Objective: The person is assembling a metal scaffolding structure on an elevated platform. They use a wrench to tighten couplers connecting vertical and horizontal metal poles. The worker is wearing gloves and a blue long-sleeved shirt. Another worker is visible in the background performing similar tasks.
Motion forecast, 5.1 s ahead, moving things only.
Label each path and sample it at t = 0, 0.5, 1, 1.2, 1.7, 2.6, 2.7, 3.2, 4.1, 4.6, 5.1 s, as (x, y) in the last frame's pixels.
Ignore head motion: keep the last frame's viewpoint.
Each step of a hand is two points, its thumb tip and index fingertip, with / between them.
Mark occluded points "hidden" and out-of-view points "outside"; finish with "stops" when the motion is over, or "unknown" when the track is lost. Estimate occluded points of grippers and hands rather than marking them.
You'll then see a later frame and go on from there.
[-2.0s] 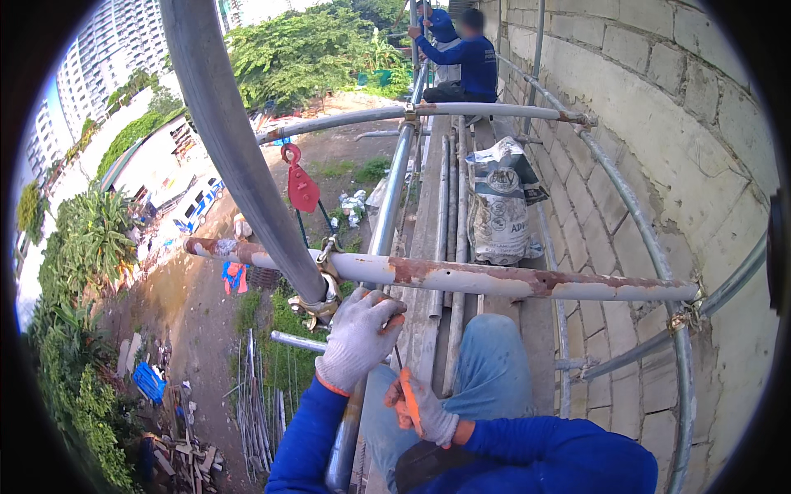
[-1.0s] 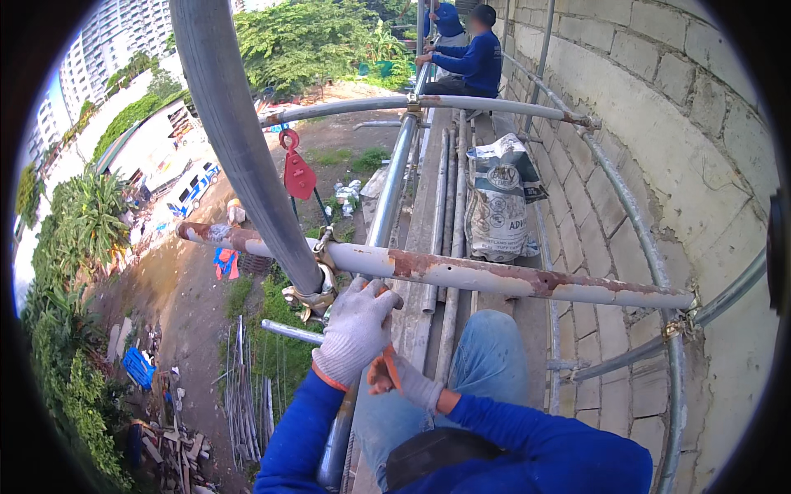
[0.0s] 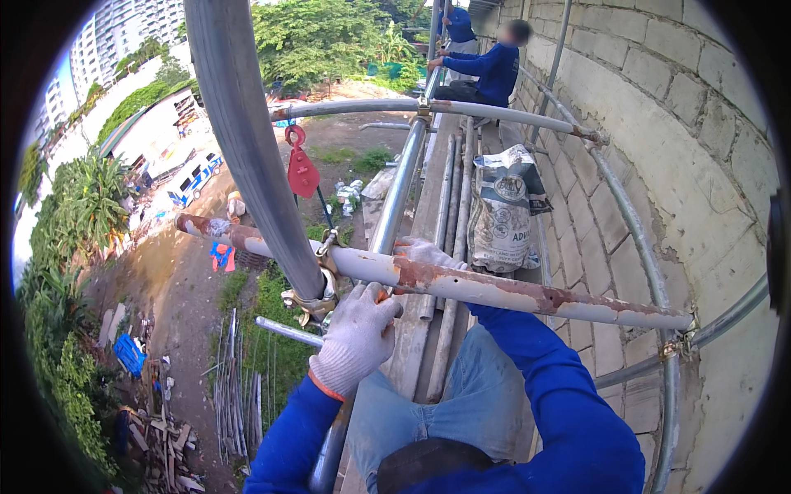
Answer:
metal wrench: (379, 370) (379, 373) (381, 351) (393, 325) (371, 320) (395, 325) (397, 313) (405, 314) (421, 317) (399, 340) (375, 364)
right hand: (391, 282)/(388, 263) (388, 374)/(375, 406) (389, 371)/(383, 382) (407, 332)/(413, 330) (369, 327)/(376, 342) (407, 334)/(412, 343) (408, 312)/(412, 316) (396, 340)/(383, 367) (433, 318)/(442, 324) (399, 275)/(393, 261) (376, 372)/(364, 394)

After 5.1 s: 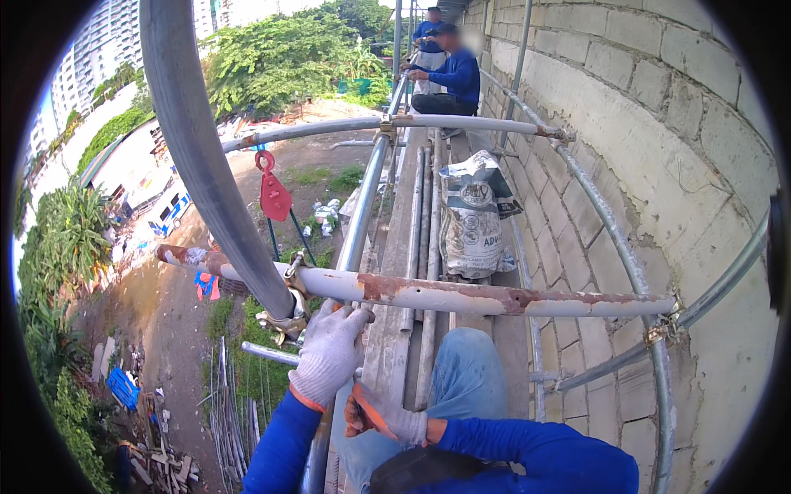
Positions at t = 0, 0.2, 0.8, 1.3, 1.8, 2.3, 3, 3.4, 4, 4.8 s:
metal wrench: (355, 378) (357, 383) (373, 377) (380, 365) hidden hidden hidden hidden hidden (356, 357)
right hand: (356, 386)/(347, 408) (362, 385)/(352, 412) (375, 380)/(364, 396) (383, 380)/(379, 386) (376, 279)/(370, 271) (365, 315)/(360, 307) (351, 337)/(355, 321) (350, 337)/(351, 321) (348, 338)/(346, 327) (361, 365)/(361, 381)

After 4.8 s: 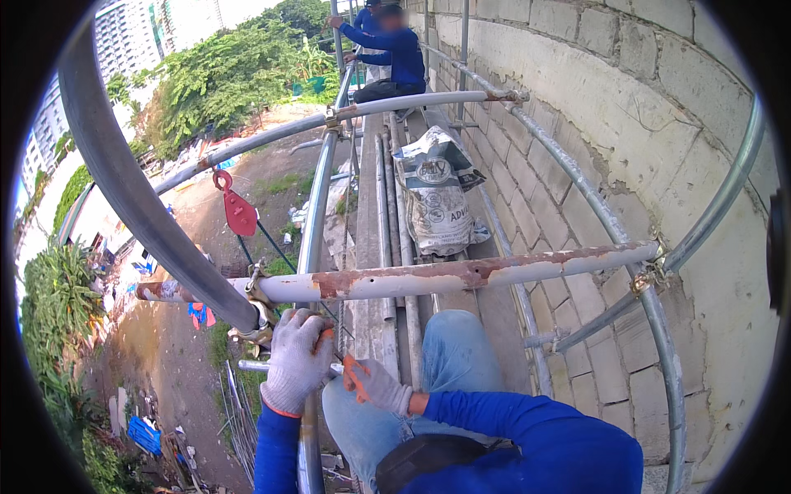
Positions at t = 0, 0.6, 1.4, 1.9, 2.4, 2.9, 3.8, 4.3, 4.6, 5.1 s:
left hand: (325, 336)/(326, 329) (324, 339)/(325, 329) (323, 337)/(330, 324) (329, 341)/(336, 330) (343, 332)/(340, 320) (378, 285)/(369, 279) (370, 300)/(365, 297) (364, 226)/(377, 220) (434, 243)/(431, 219) (418, 251)/(418, 224)
right hand: (344, 362)/(348, 378) (333, 319)/(330, 317) (342, 365)/(343, 382) (336, 316)/(334, 310) (352, 350)/(350, 361) (379, 344)/(374, 361) (365, 363)/(356, 346) (431, 340)/(420, 327) (391, 330)/(380, 340) (411, 345)/(405, 278)

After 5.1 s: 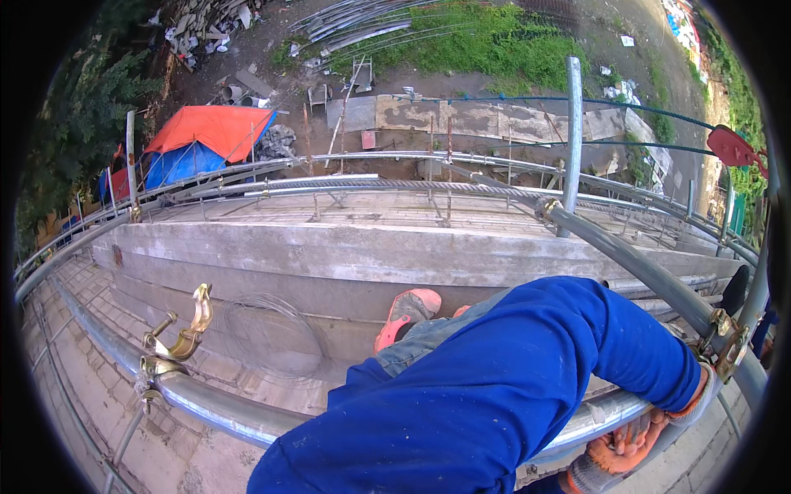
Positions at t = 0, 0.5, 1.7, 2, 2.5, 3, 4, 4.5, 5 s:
left hand: (662, 417)/(673, 416) (672, 416)/(679, 419) (662, 417)/(664, 411) (664, 399)/(668, 395) (665, 374)/(675, 374) (672, 370)/(673, 373) (660, 392)/(666, 388) stops
right hand: (625, 427)/(658, 413) (610, 420)/(629, 406) (651, 355)/(659, 335) (646, 347)/(655, 327) (624, 305)/(632, 295) (637, 336)/(618, 323) (643, 363)/(643, 345) (640, 365)/(639, 346) (618, 366)/(614, 346)

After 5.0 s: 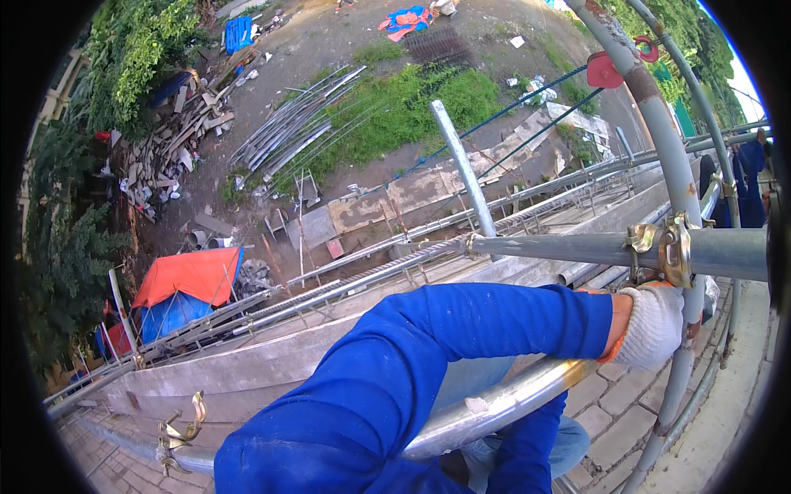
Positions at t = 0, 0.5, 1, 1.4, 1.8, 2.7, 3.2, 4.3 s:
metal wrench: hidden (592, 371) hidden hidden hidden hidden hidden (608, 315)
left hand: (654, 339)/(657, 329) (641, 330)/(649, 324) (628, 329)/(645, 323) (629, 324)/(648, 319) (634, 324)/(647, 320) (639, 332)/(650, 327) (641, 330)/(652, 326) (678, 199)/(684, 165)
right hand: (588, 344)/(578, 329) (611, 370)/(582, 368) (577, 327)/(571, 319) (590, 282)/(601, 270) (585, 289)/(597, 275) (550, 323)/(563, 310) (552, 318)/(569, 309) (598, 326)/(573, 320)

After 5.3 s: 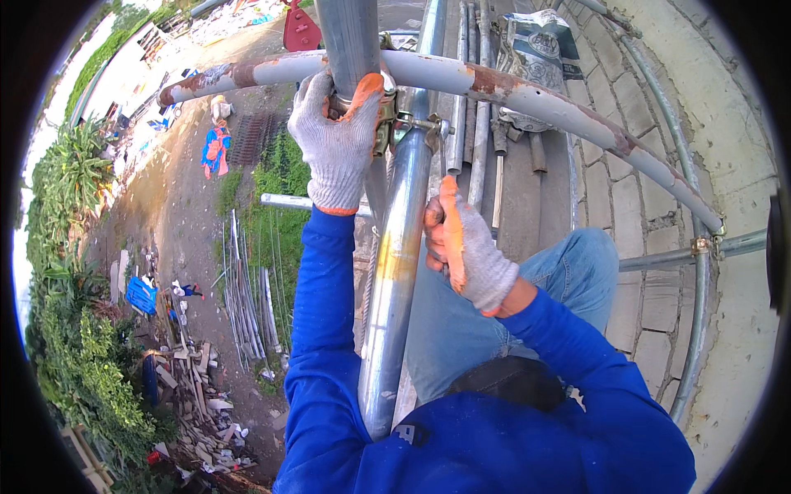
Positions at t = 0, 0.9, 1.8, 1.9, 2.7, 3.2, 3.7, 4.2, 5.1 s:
left hand: (369, 85)/(349, 75) (366, 104)/(335, 84) (371, 100)/(337, 79) (370, 101)/(337, 81) (371, 106)/(337, 91) (374, 99)/(345, 82) (374, 100)/(343, 80) stops
right hand: (445, 184)/(433, 214) (437, 159)/(432, 150) (449, 185)/(442, 194) (450, 173)/(439, 176) (431, 148)/(431, 140) (437, 167)/(425, 162) (432, 176)/(420, 177) (428, 181)/(423, 187) (454, 187)/(435, 217)

